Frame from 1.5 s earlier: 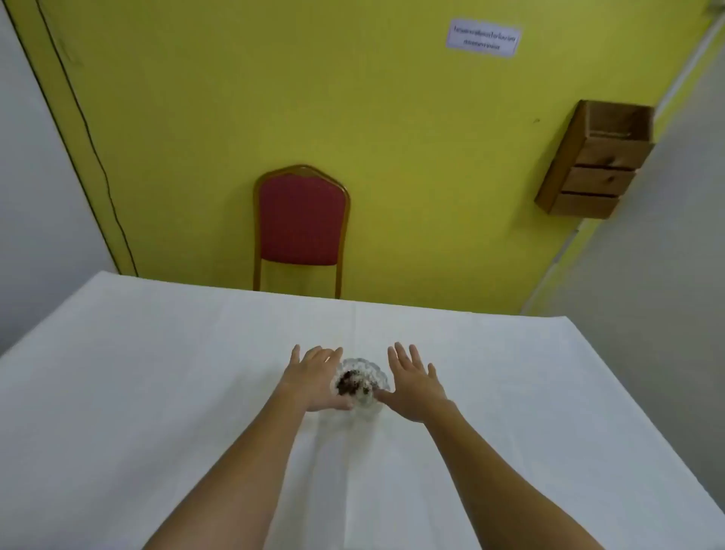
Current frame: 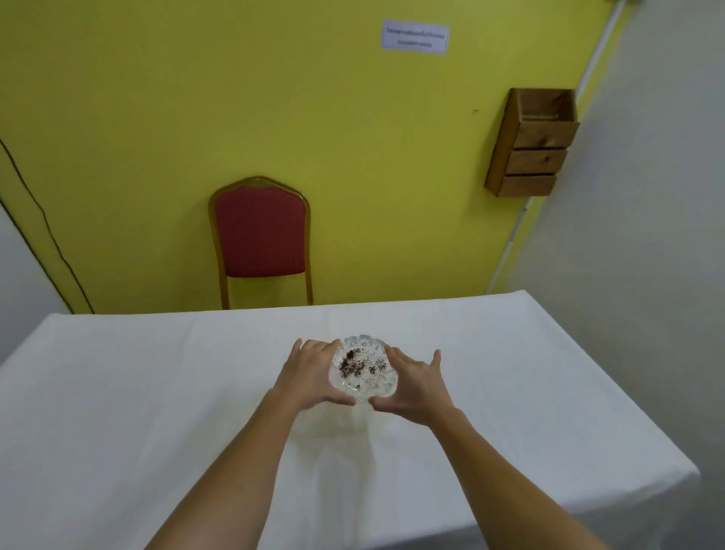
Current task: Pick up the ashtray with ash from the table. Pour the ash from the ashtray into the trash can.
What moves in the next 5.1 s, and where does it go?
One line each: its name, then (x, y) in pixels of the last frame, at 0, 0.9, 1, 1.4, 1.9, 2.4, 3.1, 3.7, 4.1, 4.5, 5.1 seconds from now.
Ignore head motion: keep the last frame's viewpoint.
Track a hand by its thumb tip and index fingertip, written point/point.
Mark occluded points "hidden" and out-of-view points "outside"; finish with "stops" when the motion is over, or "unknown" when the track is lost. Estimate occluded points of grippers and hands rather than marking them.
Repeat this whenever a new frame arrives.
clear glass ashtray: (364, 367) (678, 397) outside outside outside outside outside outside outside outside outside
left hand: (359, 400)/(338, 336) (657, 432)/(633, 342) (717, 453)/(690, 358) outside outside outside outside outside outside outside outside
right hand: (369, 400)/(384, 344) (677, 439)/(713, 374) outside outside outside outside outside outside outside outside outside

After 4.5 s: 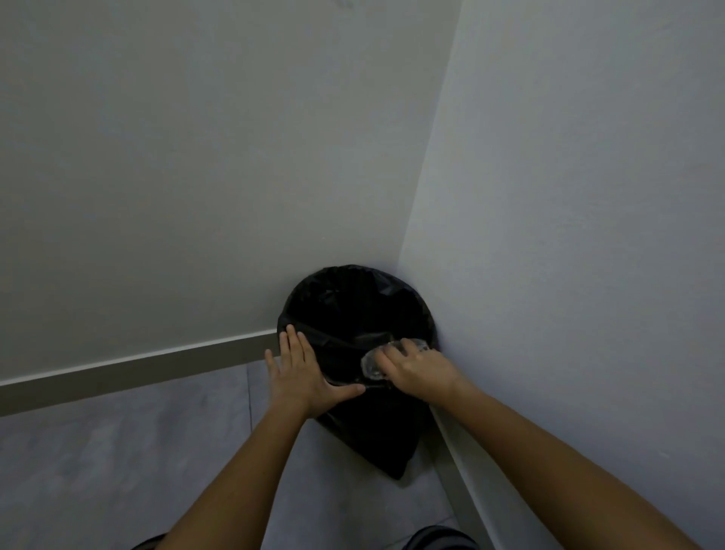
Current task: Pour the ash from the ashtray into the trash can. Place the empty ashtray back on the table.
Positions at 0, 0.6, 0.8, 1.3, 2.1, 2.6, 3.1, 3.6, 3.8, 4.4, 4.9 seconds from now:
clear glass ashtray: (392, 358) (405, 354) (397, 334) (411, 357) (400, 313) (379, 258) outside hidden hidden hidden hidden
left hand: (363, 388)/(298, 330) (364, 384)/(297, 328) (366, 386)/(297, 333) (368, 388)/(301, 333) (402, 358)/(370, 288) (376, 319)/(346, 236) unknown
right hand: (396, 365)/(392, 356) (404, 357)/(400, 352) (400, 339)/(396, 334) (411, 361)/(405, 354) (405, 303)/(417, 283) (401, 308)/(396, 220) unknown

